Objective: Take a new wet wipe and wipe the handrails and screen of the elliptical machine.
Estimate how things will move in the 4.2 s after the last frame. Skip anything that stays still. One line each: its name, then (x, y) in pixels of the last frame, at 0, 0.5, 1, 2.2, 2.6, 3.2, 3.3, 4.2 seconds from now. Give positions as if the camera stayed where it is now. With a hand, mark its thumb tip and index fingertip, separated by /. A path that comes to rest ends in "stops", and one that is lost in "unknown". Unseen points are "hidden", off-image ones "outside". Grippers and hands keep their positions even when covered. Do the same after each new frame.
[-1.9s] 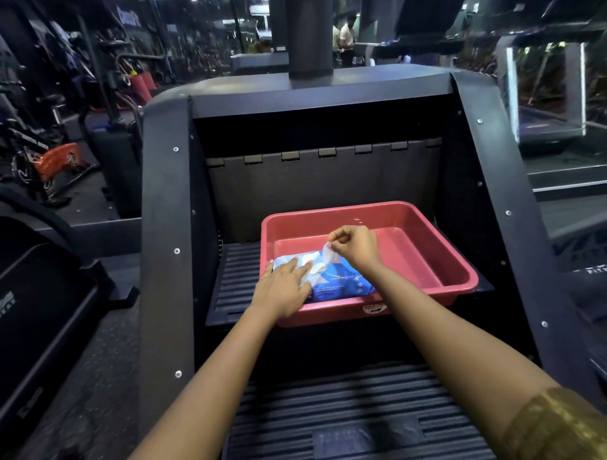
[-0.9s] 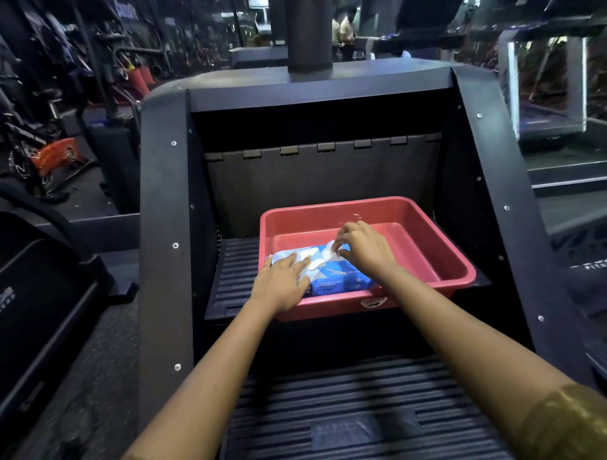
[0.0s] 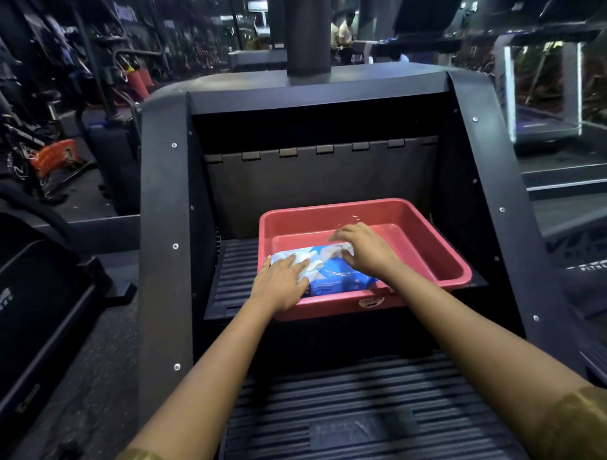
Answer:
white wet wipe: (337, 250) (352, 249) (349, 257) (423, 251) (385, 253) stops
left hand: (305, 273)/(306, 253) (305, 273)/(307, 253) (305, 273)/(308, 253) (305, 273)/(308, 254) (305, 273)/(309, 253) (312, 253)/(315, 245) (315, 253)/(319, 256) (299, 254)/(300, 249)
right hand: (346, 249)/(334, 239) (359, 245)/(360, 248) (343, 239)/(341, 238) (368, 233)/(375, 234) (328, 256)/(323, 239) (332, 262)/(323, 264) (332, 263)/(325, 268) (328, 259)/(320, 261)

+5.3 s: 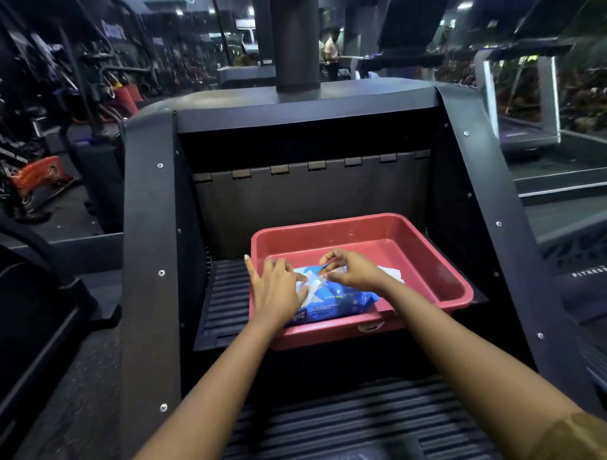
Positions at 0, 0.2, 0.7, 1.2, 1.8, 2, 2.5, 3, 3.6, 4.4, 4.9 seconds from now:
white wet wipe: (391, 275) (391, 275) (378, 278) (436, 369) hidden hidden hidden hidden hidden hidden hidden
left hand: (308, 278)/(304, 273) (320, 277)/(311, 275) (316, 285)/(307, 272) (325, 297)/(317, 265) outside outside unknown
right hand: (329, 276)/(322, 269) (371, 263)/(361, 253) (382, 267)/(370, 259) (397, 287)/(397, 289) outside outside unknown

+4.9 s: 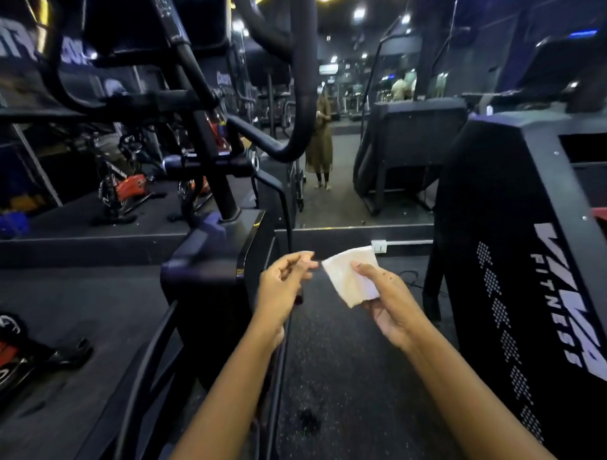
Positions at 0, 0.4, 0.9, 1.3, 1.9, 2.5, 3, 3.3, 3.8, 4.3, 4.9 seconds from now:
white wet wipe: (353, 275) (381, 176) (373, 21) outside outside outside (258, 12) outside outside outside outside
left hand: (310, 261)/(316, 258) (300, 155)/(299, 139) outside outside outside outside outside outside outside outside outside
right hand: (351, 268)/(345, 268) (376, 176)/(375, 168) (370, 19)/(367, 4) outside outside outside (262, 16)/(261, 22) outside (279, 7)/(264, 3) outside outside

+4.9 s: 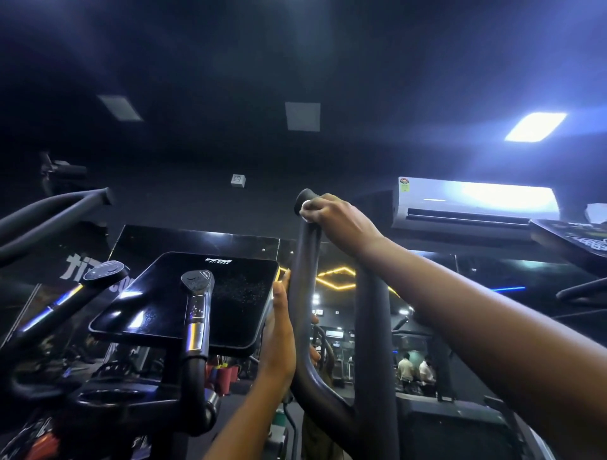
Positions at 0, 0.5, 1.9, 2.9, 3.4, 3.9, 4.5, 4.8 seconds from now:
white wet wipe: (307, 209) (290, 300) (303, 326) (364, 418) (387, 422) (391, 429) (391, 327) (387, 403)
left hand: (282, 283)/(294, 268) (271, 288)/(289, 271) (284, 319)/(297, 295) (326, 382)/(288, 331) (348, 406)/(330, 353) (362, 421)/(336, 361) (366, 345)/(310, 294) (355, 341)/(307, 292)
right hand: (319, 218)/(303, 214) (307, 328)/(285, 319) (313, 352)/(296, 345) (398, 440)/(358, 426) outside/(387, 421) outside/(385, 423) (401, 350)/(394, 321) (396, 437)/(382, 403)

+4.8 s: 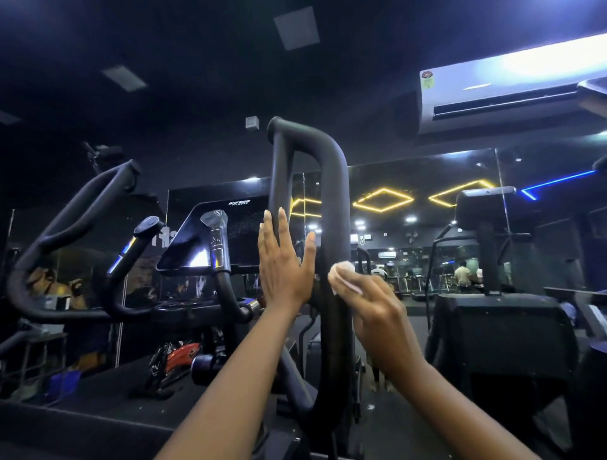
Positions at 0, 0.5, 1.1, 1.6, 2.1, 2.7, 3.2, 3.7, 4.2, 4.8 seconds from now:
white wet wipe: (342, 275) (343, 250) (354, 267) (345, 247) (334, 169) (349, 156) (343, 240) (334, 156) (303, 132) (288, 116)
left hand: (311, 236)/(279, 207) (310, 237)/(284, 208) (309, 235)/(286, 207) (306, 228)/(279, 200) (302, 194)/(278, 170) (301, 195)/(277, 170) (302, 194)/(279, 170) (293, 191)/(272, 168) (292, 160)/(273, 145) (290, 163)/(271, 146)
right hand: (350, 296)/(338, 276) (355, 263)/(346, 243) (365, 290)/(357, 262) (357, 250)/(346, 235) (341, 183)/(333, 167) (354, 162)/(347, 149) (353, 259)/(345, 233) (341, 166)/(332, 153) (310, 133)/(299, 131) (289, 127)/(282, 116)

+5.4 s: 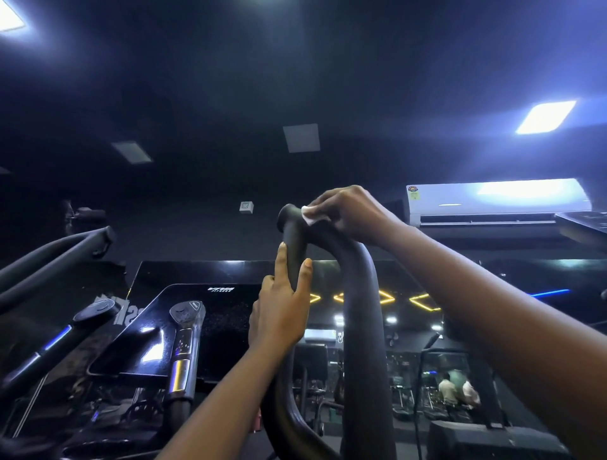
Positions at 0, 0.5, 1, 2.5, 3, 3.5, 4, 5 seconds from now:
white wet wipe: (311, 214) (344, 228) (374, 328) (155, 395) (198, 297) (183, 327) (194, 309) (191, 347)
left hand: (307, 259)/(282, 235) (306, 259)/(282, 236) (303, 295)/(280, 261) (109, 394)/(96, 368) (163, 341)/(161, 328) (161, 338)/(169, 323) (157, 342)/(165, 322) (156, 339)/(174, 323)
right hand: (318, 218)/(303, 212) (354, 234)/(342, 225) (389, 361)/(378, 328) (161, 404)/(155, 389) (201, 299)/(199, 293) (193, 330)/(182, 321) (210, 318)/(194, 307) (200, 356)/(192, 337)

